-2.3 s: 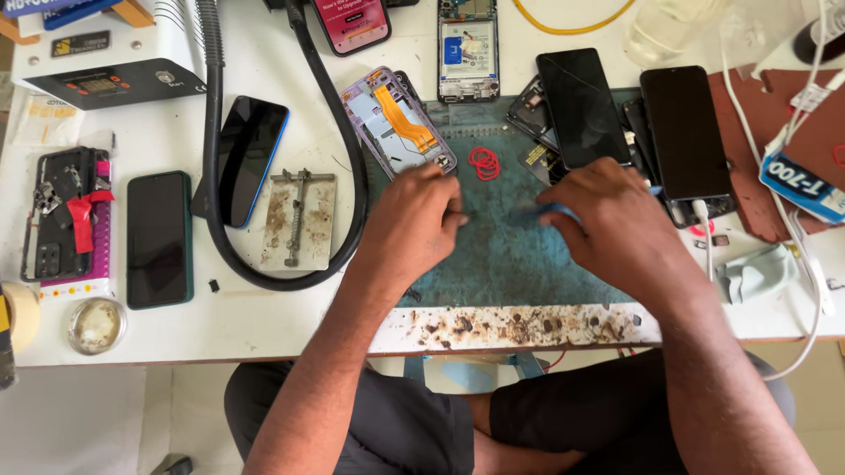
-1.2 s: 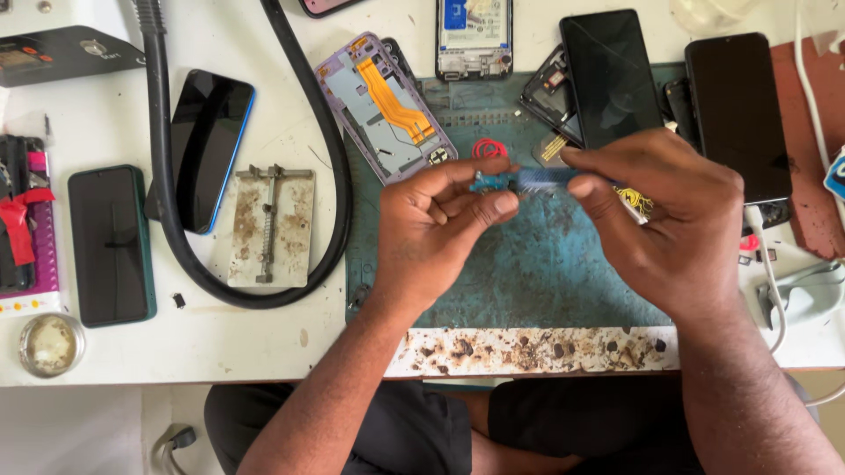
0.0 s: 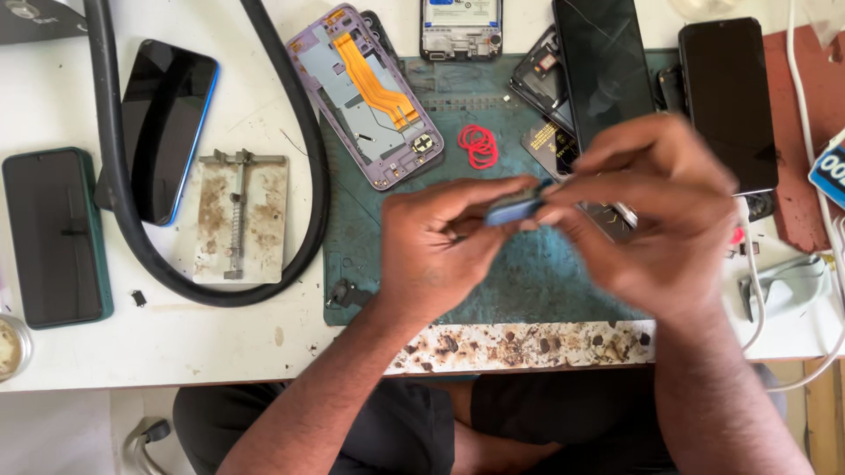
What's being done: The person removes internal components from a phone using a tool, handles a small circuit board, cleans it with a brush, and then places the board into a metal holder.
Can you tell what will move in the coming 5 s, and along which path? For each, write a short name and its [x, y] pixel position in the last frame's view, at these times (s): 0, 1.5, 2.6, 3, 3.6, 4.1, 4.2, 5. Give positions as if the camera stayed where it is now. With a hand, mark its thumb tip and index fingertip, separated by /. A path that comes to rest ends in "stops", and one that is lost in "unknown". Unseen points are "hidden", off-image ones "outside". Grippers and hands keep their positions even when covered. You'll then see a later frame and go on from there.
blue toothbrush with white bristles: [535, 202] [586, 210] [714, 174] [676, 221] [634, 239] [714, 165] [730, 178] [689, 253]
small blue circuit board: [512, 211] [524, 222] [528, 234] [531, 237] [540, 262] [539, 259] [534, 257] [548, 260]
left hand: [520, 219]/[520, 184] [531, 241]/[532, 202] [525, 254]/[524, 213] [530, 258]/[529, 218] [547, 276]/[555, 236] [537, 279]/[537, 241] [538, 278]/[536, 240] [551, 281]/[555, 238]
right hand: [551, 208]/[567, 182] [584, 225]/[598, 197] [739, 190]/[736, 183] [665, 225]/[679, 217] [594, 267]/[630, 238] [691, 203]/[714, 170] [647, 247]/[679, 194] [591, 264]/[584, 229]

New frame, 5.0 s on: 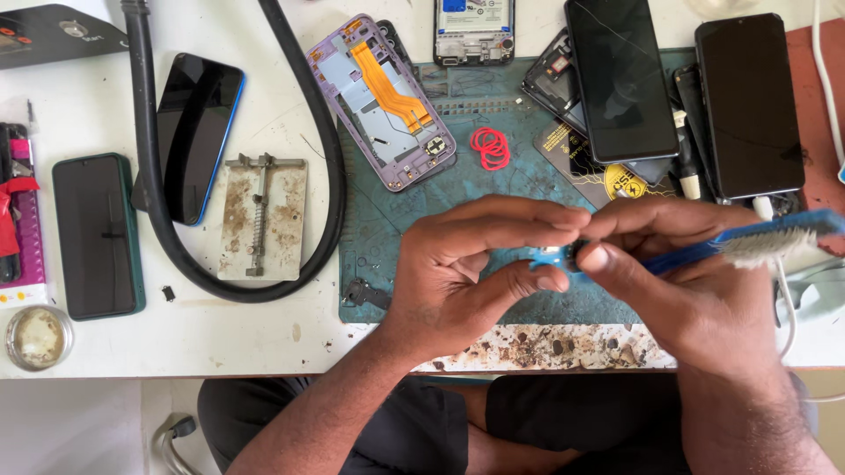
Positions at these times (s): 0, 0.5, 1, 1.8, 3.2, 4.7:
blue toothbrush with white bristles: [700, 251] [561, 263] [599, 266] [678, 220] [613, 230] [722, 161]
small blue circuit board: [554, 257] [543, 265] [547, 284] [540, 248] [551, 253] [525, 220]
left hand: [557, 278]/[560, 235] [545, 257]/[546, 239] [556, 279]/[556, 259] [529, 244]/[544, 216] [553, 268]/[564, 225] [536, 248]/[531, 177]
right hand: [599, 262]/[593, 227] [573, 260]/[593, 239] [591, 287]/[615, 268] [676, 214]/[703, 191] [584, 245]/[621, 213] [713, 165]/[708, 164]

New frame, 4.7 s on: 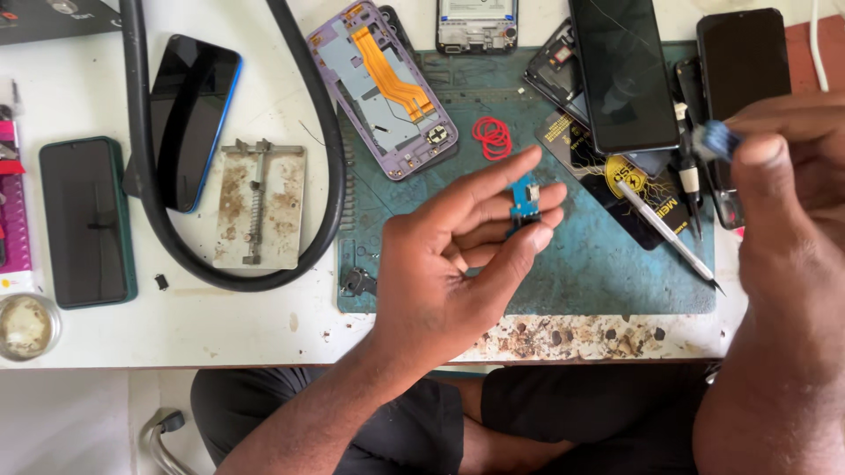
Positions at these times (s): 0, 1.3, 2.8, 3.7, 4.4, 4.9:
blue toothbrush with white bristles: [725, 142] [614, 213] [653, 192] [583, 200] [660, 260] [716, 242]
small blue circuit board: [524, 205] [532, 237] [538, 242] [519, 221] [522, 218] [575, 234]
left hand: [535, 234]/[530, 159] [528, 219]/[534, 194] [533, 228]/[537, 208] [507, 206]/[514, 185] [498, 198]/[508, 177] [528, 235]/[548, 239]
right hand: [717, 147]/[710, 147] [559, 261]/[580, 228] [576, 255]/[593, 234] [569, 223]/[593, 200] [552, 261]/[596, 198] [619, 207]/[611, 210]

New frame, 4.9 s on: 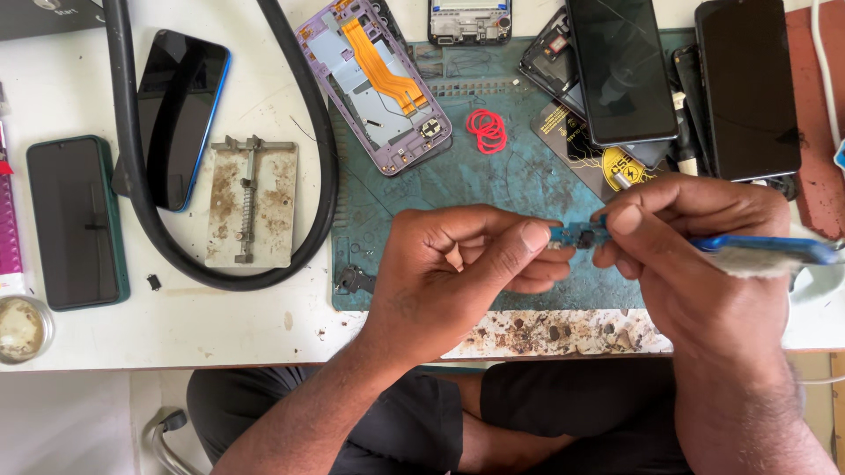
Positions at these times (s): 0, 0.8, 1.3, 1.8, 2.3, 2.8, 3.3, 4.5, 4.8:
blue toothbrush with white bristles: [720, 243] [687, 228] [708, 289] [698, 283] [695, 278] [758, 104] hidden [806, 186] [806, 186]
small blue circuit board: [578, 235] [596, 257] [588, 278] [578, 297] [587, 283] [499, 181] [489, 155] [529, 153] [572, 137]
stained metal board holder with spring screw: [251, 203] [251, 203] [251, 203] [251, 203] [251, 203] [251, 203] [251, 203] [245, 221] [422, 275]
left hand: [532, 234]/[551, 239] [573, 308]/[571, 236] [525, 292]/[587, 236] [557, 299]/[566, 242] [557, 291]/[563, 240] [500, 199]/[505, 170] [493, 179]/[497, 145] [242, 183]/[226, 162] [420, 255]/[405, 239]
right hand: [622, 208]/[614, 211] [638, 237]/[611, 230] [608, 297]/[619, 267] [618, 288]/[623, 285] [619, 273]/[623, 263] [754, 124]/[787, 69] [614, 76]/outside [552, 162]/[548, 149] [602, 140]/[597, 130]

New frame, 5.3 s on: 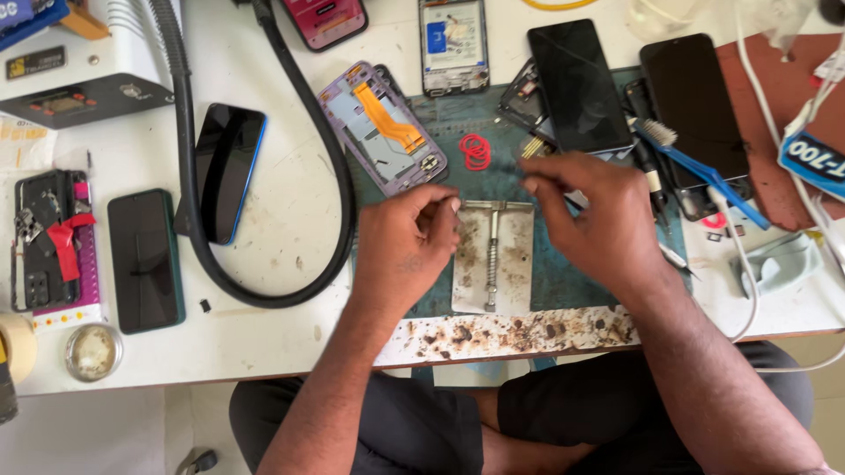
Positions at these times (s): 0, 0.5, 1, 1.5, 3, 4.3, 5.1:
small blue circuit board: [520, 172] [493, 206] [480, 194] [484, 192] [491, 214] [487, 207] [486, 208]
left hand: [464, 209]/[461, 201] [481, 220]/[473, 193] [473, 208]/[461, 189] [484, 209]/[470, 192] [483, 231]/[473, 207] [481, 223]/[472, 199] [480, 225]/[471, 201]
right hand: [532, 181]/[526, 165] [516, 218]/[512, 187] [516, 205]/[510, 162] [509, 207]/[508, 155] [516, 197]/[506, 168] [516, 199]/[505, 171] [518, 197]/[497, 174]

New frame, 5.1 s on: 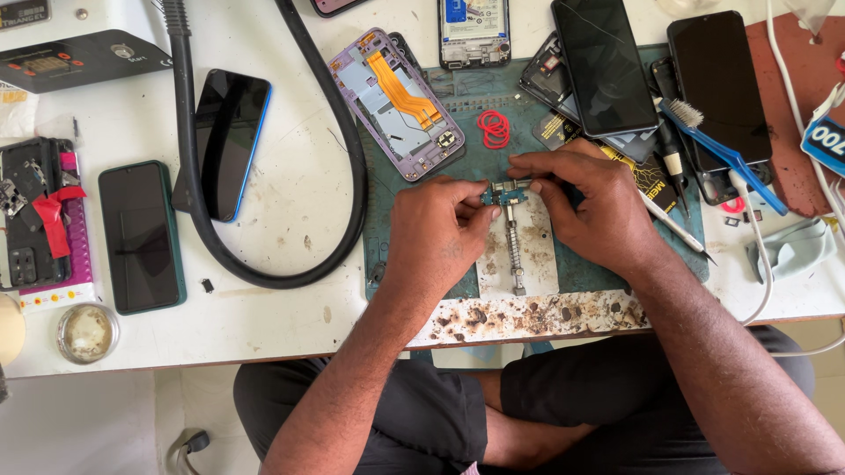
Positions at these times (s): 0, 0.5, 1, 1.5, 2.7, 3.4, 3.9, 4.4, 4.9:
right hand: [537, 185]/[517, 160] [540, 184]/[515, 175] [538, 184]/[517, 174] [537, 183]/[517, 173] [524, 184]/[515, 176] [545, 176]/[533, 158] [517, 240]/[521, 220] [517, 279]/[530, 247] [518, 276]/[523, 252]

